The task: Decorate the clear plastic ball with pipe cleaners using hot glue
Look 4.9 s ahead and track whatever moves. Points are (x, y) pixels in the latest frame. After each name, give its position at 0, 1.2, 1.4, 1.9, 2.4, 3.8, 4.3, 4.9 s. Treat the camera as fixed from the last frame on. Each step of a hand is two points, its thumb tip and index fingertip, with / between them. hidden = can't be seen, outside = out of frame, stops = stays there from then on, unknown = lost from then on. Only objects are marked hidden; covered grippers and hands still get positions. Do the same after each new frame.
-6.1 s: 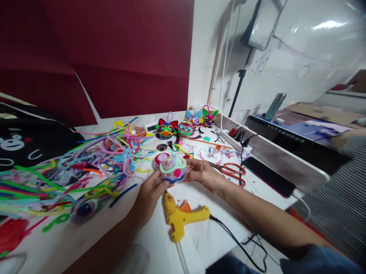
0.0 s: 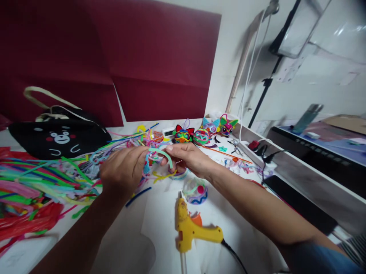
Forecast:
light green pipe cleaner: (162, 153) (186, 164) (189, 169) (186, 173) (188, 176) (193, 178) stops
left hand: (144, 153)/(148, 149) (179, 167)/(179, 167) (183, 172)/(183, 172) (179, 177)/(179, 179) (181, 179)/(181, 182) (183, 183)/(182, 187) (182, 186)/(181, 190) (182, 187)/(182, 191)
right hand: (163, 150)/(164, 161) (193, 168)/(195, 171) (196, 173)/(198, 174) (198, 184)/(194, 171) (197, 203)/(194, 167) (202, 199)/(202, 166) (200, 197)/(198, 179) (200, 197)/(196, 182)

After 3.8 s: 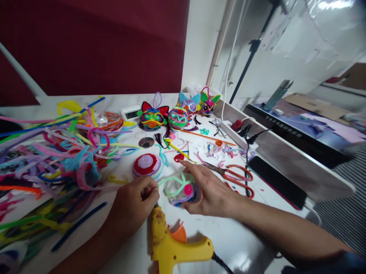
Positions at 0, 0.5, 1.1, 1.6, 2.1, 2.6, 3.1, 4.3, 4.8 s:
yellow hot glue gun: (168, 249) (168, 249) (168, 249) (168, 249) (168, 249) (168, 249) (168, 249) (152, 262) (152, 263)
light green pipe cleaner: (169, 179) (169, 181) (168, 182) (168, 182) (169, 182) (168, 182) (154, 170) hidden (136, 180)
left hand: (155, 191)/(155, 195) (154, 194)/(153, 199) (155, 195)/(155, 200) (158, 190)/(158, 197) (160, 190)/(161, 193) (157, 190)/(159, 193) (149, 178)/(149, 177) unknown
right hand: (184, 207)/(181, 162) (181, 209)/(177, 182) (180, 210)/(175, 187) (179, 209)/(175, 186) (179, 209)/(175, 186) (177, 213)/(175, 183) (209, 226)/(205, 220) (189, 258)/(177, 243) (240, 183)/(232, 174)

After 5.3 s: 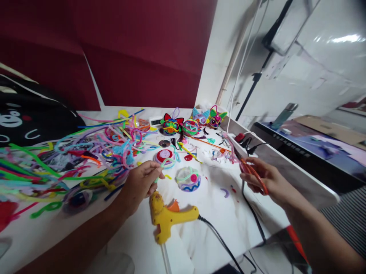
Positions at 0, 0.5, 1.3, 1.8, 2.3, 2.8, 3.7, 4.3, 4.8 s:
yellow hot glue gun: (165, 218) (165, 218) (165, 218) (165, 218) (165, 218) (165, 218) (165, 218) (165, 218) (157, 223)
red-handled scissors: (248, 169) (231, 176) (201, 201) (194, 203) (190, 202) (210, 186) (221, 180) stops
light green pipe cleaner: (164, 162) (167, 165) (175, 180) (175, 183) (172, 183) (175, 184) (178, 184) (161, 177) (133, 165)
left hand: (164, 169)/(161, 170) (166, 170)/(163, 171) (173, 181)/(170, 182) (173, 182)/(171, 188) (172, 180)/(171, 190) (161, 172)/(163, 172) (178, 187)/(176, 189) unknown
right hand: (241, 175)/(242, 168) (231, 179)/(227, 170) (197, 207)/(200, 206) (189, 207)/(190, 204) (186, 203)/(187, 204) (205, 189)/(204, 184) (264, 214)/(262, 232) (227, 224)/(216, 221) (190, 228)/(182, 221)

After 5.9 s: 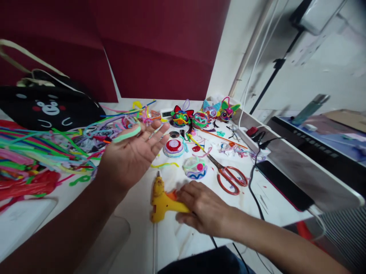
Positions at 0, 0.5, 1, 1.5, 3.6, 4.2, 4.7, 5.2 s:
yellow hot glue gun: (162, 202) (192, 180) (247, 146) (252, 142) (234, 144) (249, 143) (254, 138) (257, 138)
light green pipe cleaner: (128, 135) (142, 142) (151, 146) (217, 156) hidden hidden (217, 151) (221, 135)
white paper sheet: (150, 227) (175, 190) (235, 162) (236, 162) hidden (184, 195) stops
right hand: (177, 216)/(176, 199) (214, 189)/(203, 180) (257, 154)/(255, 149) (259, 153)/(258, 147) (244, 152)/(241, 147) (254, 153)/(253, 148) (258, 150)/(258, 145) (263, 150)/(262, 144)

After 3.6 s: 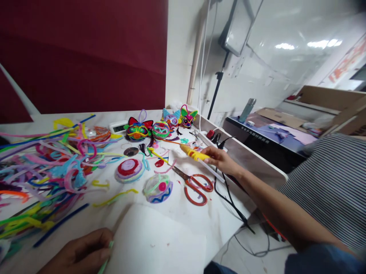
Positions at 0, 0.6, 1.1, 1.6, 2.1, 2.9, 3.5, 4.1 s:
yellow hot glue gun: (194, 154) (207, 151) (210, 145) (213, 144) (213, 145) (214, 144) (190, 169) (191, 167)
light green pipe cleaner: hidden hidden (180, 165) (183, 146) hidden hidden (161, 152) (163, 203)
right hand: (205, 160)/(203, 155) (213, 160)/(212, 154) (216, 156)/(216, 150) (220, 154)/(219, 148) (220, 155)/(219, 149) (222, 154)/(221, 148) (202, 171)/(198, 166) (172, 202)/(172, 191)

